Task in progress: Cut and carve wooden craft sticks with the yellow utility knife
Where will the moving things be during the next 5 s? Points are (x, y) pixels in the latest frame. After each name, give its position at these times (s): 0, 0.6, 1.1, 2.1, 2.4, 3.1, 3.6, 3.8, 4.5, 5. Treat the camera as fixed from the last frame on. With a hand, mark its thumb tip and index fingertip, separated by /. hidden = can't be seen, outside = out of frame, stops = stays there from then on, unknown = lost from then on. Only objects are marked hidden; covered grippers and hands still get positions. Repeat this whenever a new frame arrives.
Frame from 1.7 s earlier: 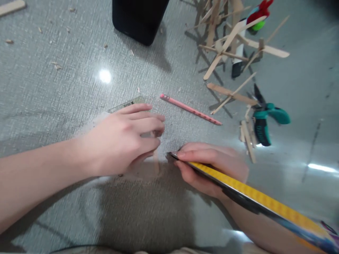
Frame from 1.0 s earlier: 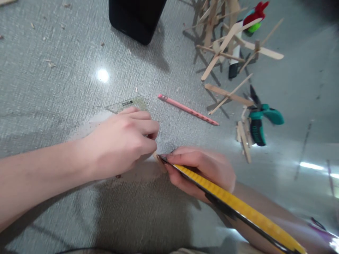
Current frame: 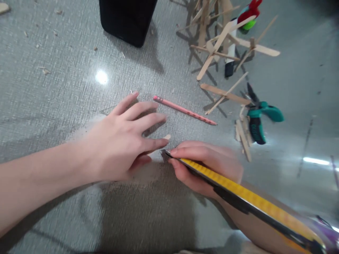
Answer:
yellow utility knife: (244, 198) (219, 195) (216, 198) (218, 200) (211, 203) (237, 195) (233, 197) (233, 196) (228, 195) (225, 201)
small wooden craft stick: (159, 144) (153, 151) (153, 152) (154, 152) (153, 152) (157, 152) (156, 156) stops
left hand: (150, 150)/(166, 143) (152, 160)/(169, 141) (149, 156)/(168, 141) (150, 157)/(168, 139) (151, 156)/(169, 140) (151, 149)/(140, 153) (148, 145)/(146, 153) (149, 147)/(143, 155) (149, 151)/(142, 158) (153, 155)/(139, 161)
right hand: (173, 159)/(169, 159) (167, 159)/(157, 159) (167, 160)/(157, 161) (164, 159)/(159, 161) (164, 161)/(159, 164) (175, 160)/(173, 159) (170, 165)/(168, 167) (168, 164)/(167, 167) (169, 164)/(165, 166) (166, 166)/(162, 171)

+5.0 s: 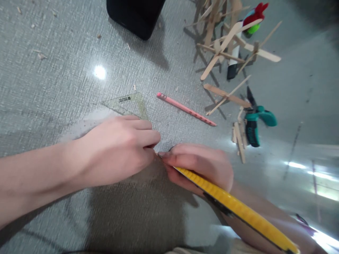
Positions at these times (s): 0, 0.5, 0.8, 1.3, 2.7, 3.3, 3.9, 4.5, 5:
yellow utility knife: (228, 202) (225, 205) (231, 200) (230, 199) hidden (230, 207) (256, 200) (253, 206) (274, 204)
small wooden craft stick: (157, 155) (157, 155) (157, 156) (157, 156) (158, 156) (159, 157) (161, 149) (160, 140) (162, 147)
left hand: (154, 153)/(138, 159) (156, 153)/(139, 161) (155, 154)/(139, 160) (155, 154)/(140, 159) (153, 154)/(141, 162) (155, 153)/(144, 161) (146, 148)/(143, 150) (141, 150)/(144, 153) (151, 157)/(148, 163)

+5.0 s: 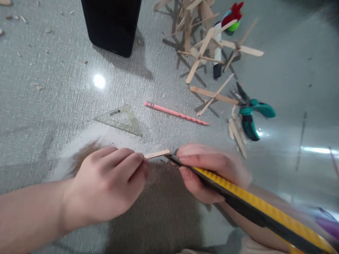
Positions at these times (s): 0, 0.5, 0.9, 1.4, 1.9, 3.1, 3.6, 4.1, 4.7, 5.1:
yellow utility knife: (249, 203) (252, 195) (222, 199) (211, 196) (208, 202) (208, 205) (210, 202) (210, 201) (214, 199) (229, 196)
small wooden craft stick: (154, 155) (155, 148) (153, 148) (153, 147) (155, 145) (150, 153) (149, 153) (150, 153) (150, 153) (154, 151)
left hand: (143, 165)/(142, 170) (143, 159)/(143, 160) (138, 158)/(137, 161) (133, 158)/(138, 158) (151, 152)/(149, 142) (149, 159)/(156, 140) (151, 158)/(153, 141) (152, 163)/(159, 141) (152, 159)/(156, 138) (149, 159)/(145, 152)
right hand: (185, 167)/(181, 164) (179, 164)/(178, 162) (163, 161)/(158, 159) (158, 160)/(154, 159) (160, 161)/(151, 164) (161, 162)/(151, 166) (163, 161)/(151, 164) (160, 162)/(153, 165) (160, 160)/(154, 163) (173, 159)/(165, 160)

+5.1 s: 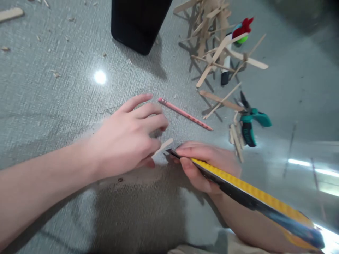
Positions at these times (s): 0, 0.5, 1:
yellow utility knife: (241, 191) (234, 196) (215, 204)
small wooden craft stick: (163, 147) (160, 160) (158, 163)
left hand: (158, 155)/(153, 148) (154, 143)/(145, 151) (149, 145)/(144, 155)
right hand: (183, 156)/(177, 156) (174, 165)/(169, 166) (168, 170)/(164, 169)

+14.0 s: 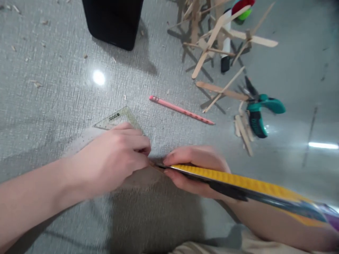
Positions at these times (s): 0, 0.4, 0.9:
yellow utility knife: (241, 187) (236, 186) (234, 197)
left hand: (149, 159)/(143, 173) (152, 159)/(146, 174) (148, 154)/(142, 161)
right hand: (166, 168)/(166, 171) (166, 170)/(165, 172) (166, 174)/(164, 178)

